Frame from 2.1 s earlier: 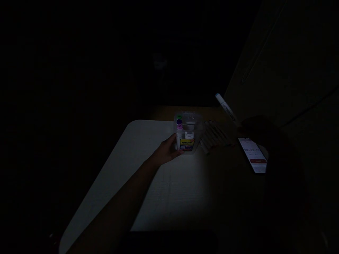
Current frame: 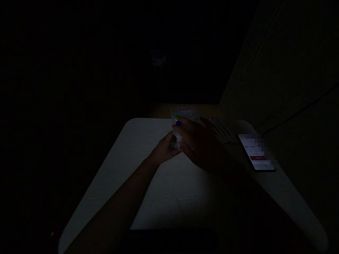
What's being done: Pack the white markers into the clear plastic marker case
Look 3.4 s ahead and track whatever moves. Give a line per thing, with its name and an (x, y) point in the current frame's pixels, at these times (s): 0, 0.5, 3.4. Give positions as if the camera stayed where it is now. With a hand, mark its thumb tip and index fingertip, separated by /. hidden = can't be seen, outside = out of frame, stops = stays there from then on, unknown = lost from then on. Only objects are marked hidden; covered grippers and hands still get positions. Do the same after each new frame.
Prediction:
white marker with pink end: (179, 136) (185, 141) hidden
white marker with dark blue end: (179, 128) (179, 135) hidden
white marker with green end: (177, 121) (182, 128) (178, 120)
right hand: (182, 140)/(172, 128) (185, 143)/(179, 136) unknown

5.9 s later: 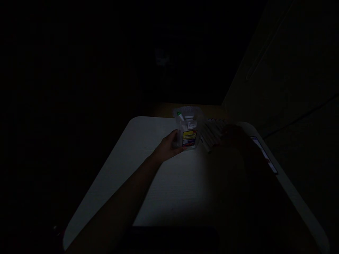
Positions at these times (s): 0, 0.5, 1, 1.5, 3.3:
white marker with green end: (182, 120) (182, 120) (186, 122) (194, 138) (218, 120)
right hand: (217, 128)/(219, 122) (211, 131)/(213, 126) (206, 124)/(199, 117) (192, 144)/(187, 133) (234, 113)/(233, 110)

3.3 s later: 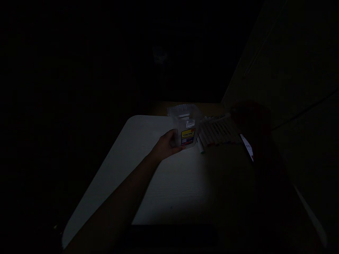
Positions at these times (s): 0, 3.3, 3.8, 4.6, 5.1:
white marker with dark end: hidden (204, 131) (205, 128) (207, 121) (197, 126)
left hand: (185, 148)/(180, 133) (180, 139)/(169, 124) (180, 140)/(169, 124) (182, 140)/(172, 125) (183, 140)/(173, 125)
right hand: (233, 110)/(231, 107) (209, 129)/(212, 132) unknown

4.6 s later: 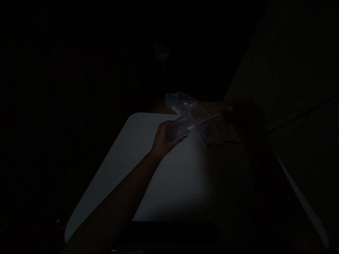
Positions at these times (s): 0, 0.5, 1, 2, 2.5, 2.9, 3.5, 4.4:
white marker with dark end: (209, 119) (198, 124) (195, 126) (193, 127) (191, 126) stops
right hand: (222, 110)/(224, 105) (213, 117)/(210, 112) (210, 119)/(205, 121) (211, 118)/(206, 124) (218, 121)/(216, 126) (217, 125)/(215, 128) (225, 140)/(222, 137) (213, 142)/(220, 142)

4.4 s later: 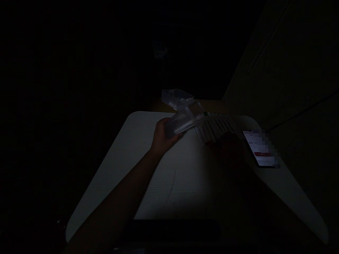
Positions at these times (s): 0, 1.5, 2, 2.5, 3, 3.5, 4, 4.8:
clear plastic marker case: (184, 121) (187, 126) (186, 127) (188, 127) (189, 128) (189, 129) stops
white marker with dark end: (190, 123) (190, 128) (189, 129) (189, 129) (190, 129) stops
white marker: (209, 133) hidden hidden (226, 130) (220, 131) (213, 133) (205, 135) (201, 135)
left hand: (182, 135)/(170, 120) (182, 139)/(174, 123) (182, 139)/(175, 123) (183, 139)/(177, 123) (185, 141)/(179, 124) stops

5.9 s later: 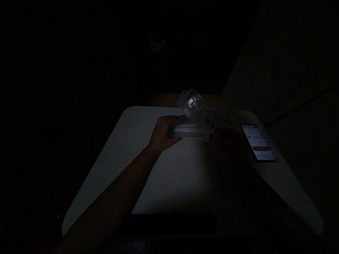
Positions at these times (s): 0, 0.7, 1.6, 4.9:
white marker: hidden hidden (214, 125) (224, 122)
right hand: (215, 134)/(214, 132) (222, 132)/(217, 131) (219, 135)/(220, 136) (239, 123)/(238, 123)

